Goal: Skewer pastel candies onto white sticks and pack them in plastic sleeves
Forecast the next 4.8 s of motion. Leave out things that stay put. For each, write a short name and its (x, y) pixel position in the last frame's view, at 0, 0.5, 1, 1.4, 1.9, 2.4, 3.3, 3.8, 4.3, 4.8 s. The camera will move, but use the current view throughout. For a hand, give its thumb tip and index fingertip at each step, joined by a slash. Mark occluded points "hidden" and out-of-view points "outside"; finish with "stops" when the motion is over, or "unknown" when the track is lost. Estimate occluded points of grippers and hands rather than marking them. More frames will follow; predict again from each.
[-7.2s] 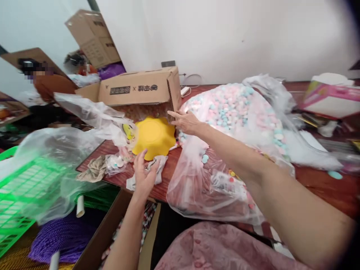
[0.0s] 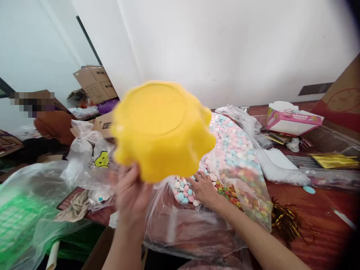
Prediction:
yellow scalloped plastic bowl: (162, 129) (194, 130) stops
large clear bag of pastel candies: (217, 176) (217, 176) (211, 163) (208, 166) (205, 162) (203, 163) (200, 169) stops
bunch of white sticks: hidden hidden hidden hidden hidden hidden hidden hidden (282, 136) outside
left hand: (152, 149)/(156, 145) (187, 147)/(185, 143) (170, 177)/(173, 172) (188, 215)/(193, 207) (169, 205)/(173, 213) (163, 212)/(167, 220) (227, 238)/(238, 243) (228, 241)/(228, 243) (195, 212)/(200, 214) (197, 213)/(198, 216)
right hand: (192, 185)/(185, 177) (221, 199)/(209, 190) (205, 197)/(198, 185) (217, 213)/(207, 203) (211, 229)/(198, 217) (244, 191)/(242, 181) (305, 154)/(304, 154) unknown

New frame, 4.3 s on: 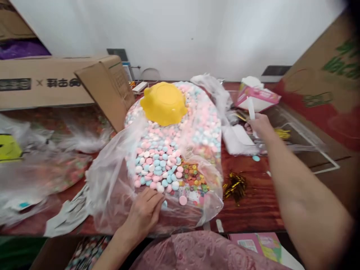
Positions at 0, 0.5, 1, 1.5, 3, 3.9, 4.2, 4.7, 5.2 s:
bunch of white sticks: (251, 113) (327, 212) (311, 208) (297, 205) (221, 213) hidden hidden (219, 197) (220, 204)
white stick with threaded candies: hidden hidden hidden hidden (203, 204) (197, 199) (195, 198) (205, 195) (208, 201)
left hand: (163, 197)/(168, 198) (165, 197)/(166, 198) (161, 206)/(163, 201) (180, 201)/(184, 203) (186, 191)/(185, 181) (192, 194)/(194, 191) (189, 198)/(189, 189) (194, 193)/(197, 185) (194, 182)/(197, 184)
right hand: (253, 107)/(253, 108) (296, 193)/(282, 184) unknown

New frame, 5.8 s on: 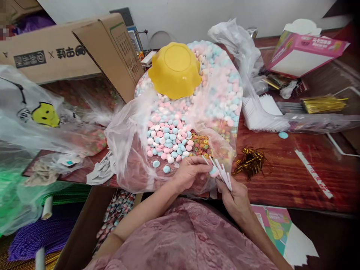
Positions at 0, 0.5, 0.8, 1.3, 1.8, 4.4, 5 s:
bunch of white sticks: (223, 176) (224, 176) (220, 175) (217, 174) (212, 168) hidden (217, 165)
white stick with threaded candies: (214, 172) (216, 174) (213, 174) (209, 172) (205, 168) hidden (202, 174)
left hand: (213, 168)/(212, 167) (202, 160)/(205, 165) (203, 161)/(201, 161) (201, 159)/(202, 156) (199, 161)/(197, 152) (177, 152)/(183, 150) (201, 168)/(207, 167)
right hand: (218, 182)/(212, 178) (223, 182)/(217, 182) (219, 183)/(212, 181) (215, 181)/(208, 178) (212, 175)/(207, 177) unknown

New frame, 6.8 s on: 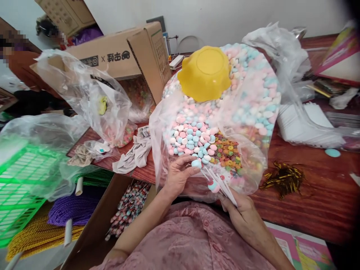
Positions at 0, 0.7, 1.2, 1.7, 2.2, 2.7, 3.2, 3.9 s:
bunch of white sticks: (224, 187) (241, 185) (236, 181) (259, 184) (268, 191) (263, 190) (243, 182) (245, 181)
white stick with threaded candies: (214, 186) (226, 179) (222, 176) (241, 179) (249, 183) (244, 181) (229, 175) (228, 175)
blue round candy: (196, 164) (208, 162) (216, 154) (240, 171) (246, 175) (241, 173) (225, 169) (224, 169)
left hand: (200, 169)/(196, 160) (212, 166)/(211, 162) (219, 160)/(220, 151) (236, 174)/(244, 168) (223, 167)/(229, 168) (226, 160)/(225, 160) (214, 156)/(215, 158) (215, 159)/(211, 159)
right hand: (221, 197)/(221, 205) (230, 192)/(230, 203) (227, 187)/(228, 198) (241, 186)/(244, 200) (254, 197)/(248, 192) (248, 196)/(240, 194) (236, 189)/(230, 185) (233, 187)/(234, 199)

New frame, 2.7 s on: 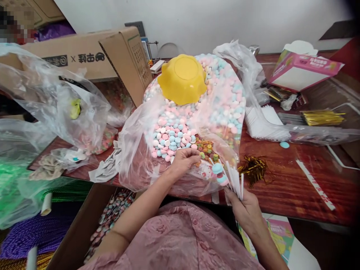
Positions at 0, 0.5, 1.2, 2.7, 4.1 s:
bunch of white sticks: (235, 181) (220, 176) (221, 176) (233, 176) (221, 163)
white stick with threaded candies: (220, 175) (208, 172) (207, 172) (219, 170) (207, 155)
blue round candy: (218, 169) (205, 166) (204, 166) (217, 166) (206, 152)
pink round candy: hidden hidden hidden (197, 146) (198, 162)
left hand: (204, 158)/(203, 158) (193, 156)/(195, 157) (194, 158)/(191, 159) (202, 152)/(203, 144) (198, 160)/(200, 158)
right hand: (223, 189)/(218, 188) (214, 184)/(209, 181) (211, 182)/(213, 194) (223, 183)/(221, 189) (203, 165)/(201, 161)

